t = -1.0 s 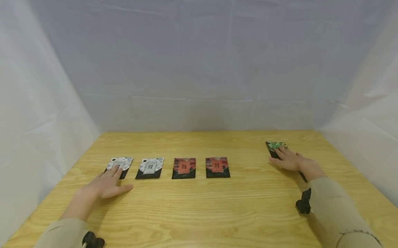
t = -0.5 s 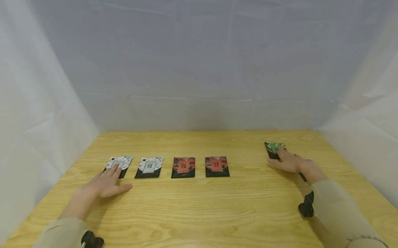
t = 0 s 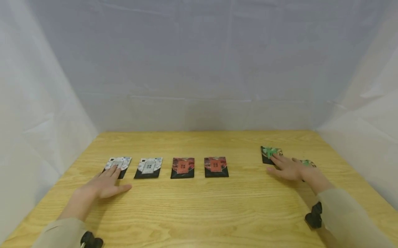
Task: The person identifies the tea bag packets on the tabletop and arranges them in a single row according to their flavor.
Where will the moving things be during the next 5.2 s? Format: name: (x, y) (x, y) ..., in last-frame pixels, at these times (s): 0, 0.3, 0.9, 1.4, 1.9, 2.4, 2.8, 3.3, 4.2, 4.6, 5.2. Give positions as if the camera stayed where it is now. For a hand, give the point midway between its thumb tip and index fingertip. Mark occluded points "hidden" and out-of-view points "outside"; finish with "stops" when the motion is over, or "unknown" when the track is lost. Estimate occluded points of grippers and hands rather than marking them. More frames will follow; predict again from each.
green tea bag packet: (273, 156) (269, 159) (262, 165) (255, 167) hidden hidden hidden hidden (248, 166) stops

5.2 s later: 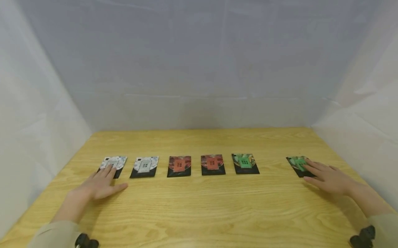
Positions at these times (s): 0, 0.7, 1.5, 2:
green tea bag packet: (303, 166) (296, 166) (285, 167) hidden
right hand: (296, 170) (291, 172) (280, 173) unknown

